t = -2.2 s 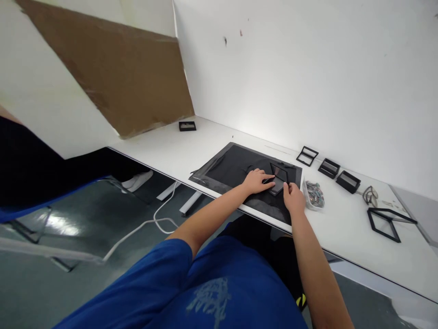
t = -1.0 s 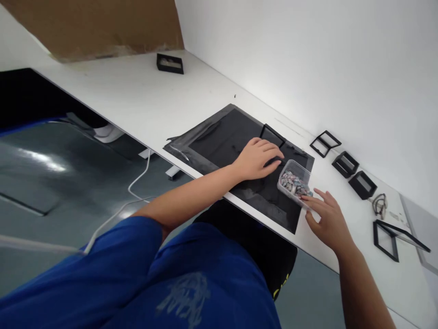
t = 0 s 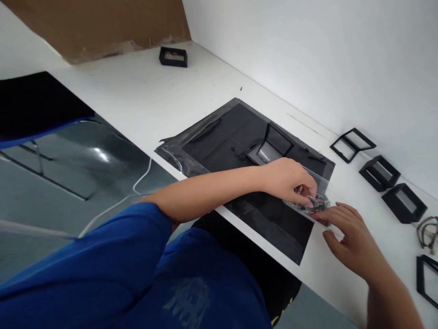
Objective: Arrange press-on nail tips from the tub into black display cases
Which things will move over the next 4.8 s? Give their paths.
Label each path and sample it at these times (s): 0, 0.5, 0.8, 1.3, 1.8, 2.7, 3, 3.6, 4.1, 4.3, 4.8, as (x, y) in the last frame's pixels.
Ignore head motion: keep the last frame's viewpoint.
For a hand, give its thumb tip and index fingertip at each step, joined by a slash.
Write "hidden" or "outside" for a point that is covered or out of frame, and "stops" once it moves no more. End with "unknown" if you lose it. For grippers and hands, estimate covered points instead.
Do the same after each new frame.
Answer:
clear plastic tub of nail tips: (311, 200) (300, 204) (317, 179) (336, 193) stops
open black hinged display case: (271, 147) (271, 147) (271, 147) (271, 147) (271, 147) (270, 149) (270, 149) (293, 200) (301, 209) (300, 210) (299, 206)
press-on nail tip: hidden (322, 185) (332, 198) (330, 204) (338, 220) (320, 206) (309, 205) (306, 204) hidden hidden hidden
left hand: (310, 205)/(308, 200) (322, 192)/(318, 190) (335, 217)/(322, 208) (326, 229)/(323, 212) (326, 217)/(322, 216) (298, 160)/(290, 153) (272, 143)/(271, 127) (293, 191)/(293, 188) (299, 205)/(297, 200) (296, 202)/(296, 199) (293, 202)/(295, 199)
right hand: (327, 231)/(313, 220) (298, 222)/(295, 212) (316, 211)/(321, 221) (356, 201)/(355, 198) (321, 221)/(319, 205) (316, 210)/(323, 195) (304, 209)/(313, 194) (302, 209)/(309, 194) (285, 214)/(288, 205) (286, 214)/(289, 205) (288, 212)/(290, 204)

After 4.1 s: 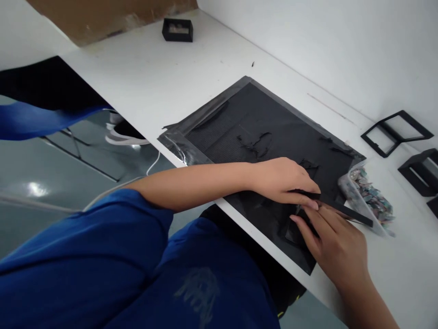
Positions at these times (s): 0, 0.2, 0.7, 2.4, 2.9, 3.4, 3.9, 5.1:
clear plastic tub of nail tips: (367, 199) (367, 199) (367, 199) (367, 199) (359, 233) (343, 235) (333, 232) (339, 229)
open black hinged display case: (319, 213) (317, 214) (317, 210) (298, 178) (308, 170) stops
left hand: (317, 210)/(315, 202) (314, 206)/(313, 200) (310, 206)/(312, 200) (285, 159)/(294, 159) (318, 242)/(322, 238) (311, 268)/(311, 242) (308, 265)/(305, 238) (342, 257)/(342, 252)

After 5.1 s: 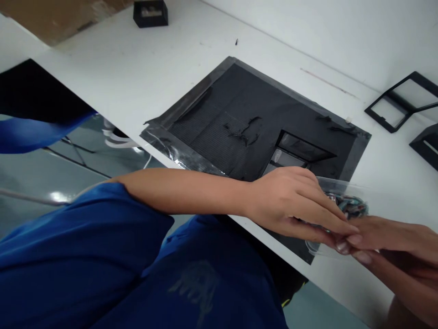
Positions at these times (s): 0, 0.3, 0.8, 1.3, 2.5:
left hand: (339, 247)/(340, 240) (340, 234)/(348, 220) (307, 251)/(311, 233) (307, 242)/(306, 229) (312, 233)/(306, 222)
right hand: (348, 247)/(347, 247) (351, 225)/(353, 213) (337, 213)/(333, 202) (328, 213)/(324, 202) (339, 215)/(341, 199)

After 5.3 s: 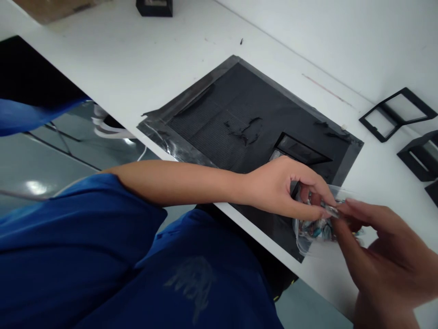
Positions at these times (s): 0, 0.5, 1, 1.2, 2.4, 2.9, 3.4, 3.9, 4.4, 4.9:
clear plastic tub of nail tips: (324, 225) (324, 225) (323, 225) (323, 226) (366, 201) stops
press-on nail tip: (331, 210) (325, 212) (329, 204) (328, 205) (319, 212) (318, 237) (305, 185) (285, 176) hidden hidden
left hand: (333, 223)/(335, 211) (329, 217)/(332, 212) (333, 216)/(339, 207) (331, 217)/(339, 219) (313, 229)/(316, 232) (301, 228)/(315, 241) (301, 129)/(325, 109) (306, 114)/(310, 124) (314, 145)/(280, 156) (309, 191)/(280, 184)
right hand: (331, 224)/(352, 202) (328, 227)/(341, 211) (333, 222)/(347, 205) (332, 232)/(352, 216) (330, 231)/(352, 206) (307, 241)/(328, 216) (301, 193)/(306, 174) (281, 180)/(290, 173) (287, 170)/(296, 183) outside

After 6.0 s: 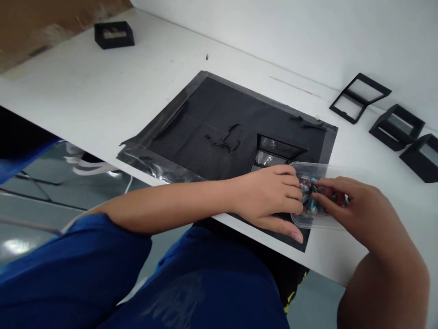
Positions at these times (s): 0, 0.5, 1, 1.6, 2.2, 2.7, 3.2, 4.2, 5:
clear plastic tub of nail tips: (317, 196) (315, 196) (317, 197) (318, 198) (316, 196) (316, 197) (315, 197) (320, 200) (312, 204)
left hand: (300, 244)/(294, 215) (304, 241)/(290, 212) (303, 239)/(310, 207) (301, 239)/(298, 211) (307, 198)/(325, 194) (304, 192)/(315, 191) (306, 200)/(321, 198) (308, 199)/(311, 193) (309, 195)/(311, 189)
right hand: (318, 193)/(316, 186) (318, 196)/(312, 185) (323, 198)/(317, 192) (316, 200)/(312, 195) (314, 206)/(311, 194) (310, 201)/(308, 196) (313, 210)/(305, 197) outside/(276, 316) (255, 243)/(258, 237)

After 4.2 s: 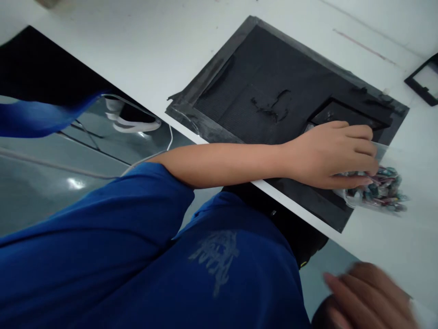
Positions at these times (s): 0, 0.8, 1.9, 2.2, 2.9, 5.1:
clear plastic tub of nail tips: (373, 185) (368, 187) (384, 147) (384, 147) (384, 147) (399, 175)
open black hinged display case: (342, 116) (342, 116) (342, 116) (342, 116) (322, 132) (322, 124)
pale press-on nail tip: hidden hidden (345, 186) (341, 167) (330, 142) hidden
left hand: (371, 179)/(367, 176) (389, 173)/(376, 170) (316, 81)/(326, 75) (317, 76)/(317, 89) (313, 121)/(311, 125) (388, 173)/(390, 182)
right hand: (319, 287)/(315, 275) (276, 215)/(278, 211) (345, 208)/(351, 187) (347, 183)/(355, 165) (332, 153)/(340, 135) (403, 198)/(402, 184)

